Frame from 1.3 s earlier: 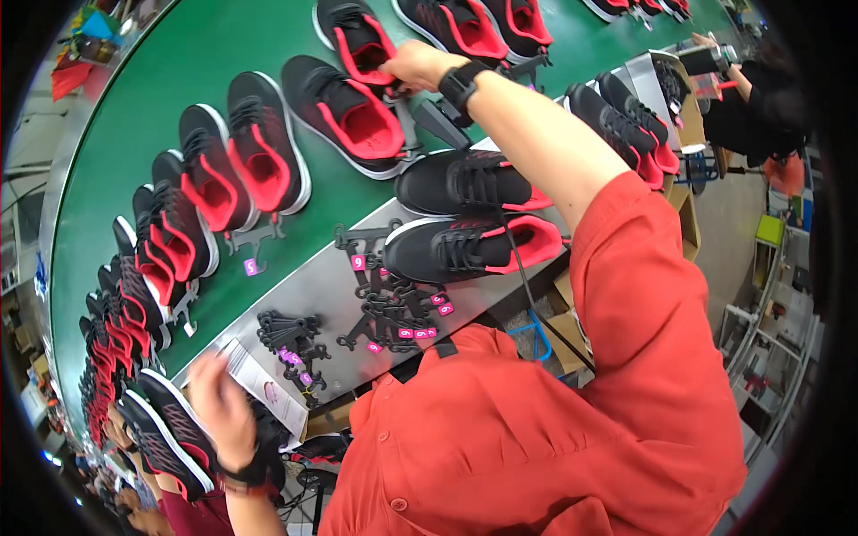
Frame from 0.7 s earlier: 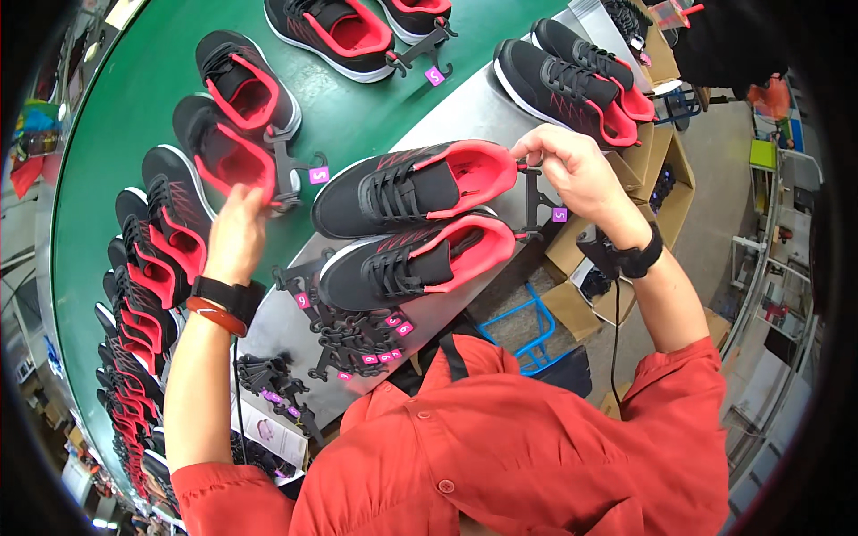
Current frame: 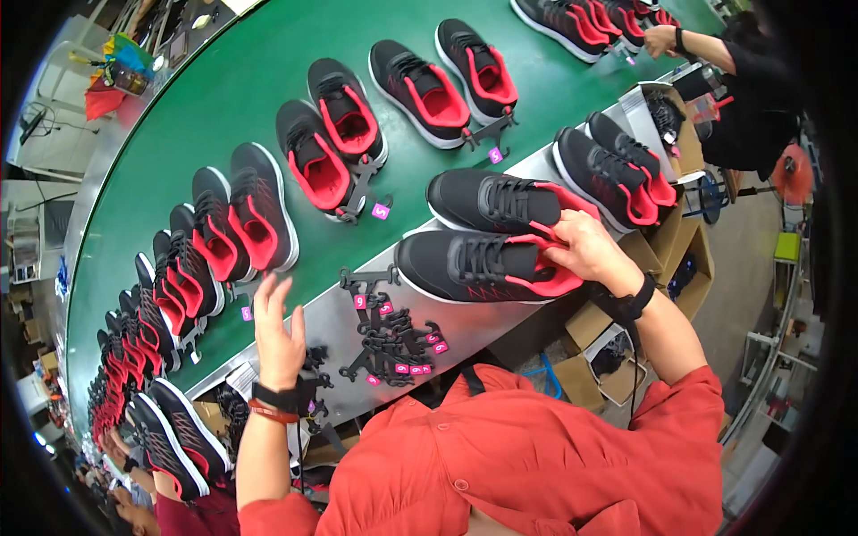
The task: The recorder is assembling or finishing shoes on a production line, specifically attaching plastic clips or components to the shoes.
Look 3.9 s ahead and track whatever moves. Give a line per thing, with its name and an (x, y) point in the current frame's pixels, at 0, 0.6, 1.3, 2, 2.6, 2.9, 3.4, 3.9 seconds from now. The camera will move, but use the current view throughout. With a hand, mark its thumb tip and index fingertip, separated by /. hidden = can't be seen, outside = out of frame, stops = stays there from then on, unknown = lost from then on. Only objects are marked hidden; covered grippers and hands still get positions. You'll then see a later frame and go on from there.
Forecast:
black and red sneaker pair joined by a hanger: (499, 234) (537, 36) (521, 24) stops
black sneaker with red lining: (603, 181) (603, 181) (603, 181) (596, 151) stops
black plastic shoe hanger with purple size tag: hidden hidden hidden hidden hidden hidden (314, 351) (466, 285)
left hand: (296, 315)/(287, 283) (351, 379)/(343, 357) (600, 233)/(577, 209) (602, 226)/(606, 203) (578, 257)/(595, 228) (442, 393)/(444, 383) (366, 409)/(364, 401) (412, 362)/(422, 350)
right hand: (548, 254)/(555, 244) (561, 58)/(563, 58) (674, 169)/(661, 163) (671, 205)/(659, 200) (658, 207)/(652, 198) (509, 295)/(505, 286) (337, 349)/(327, 337) (489, 294)/(478, 283)

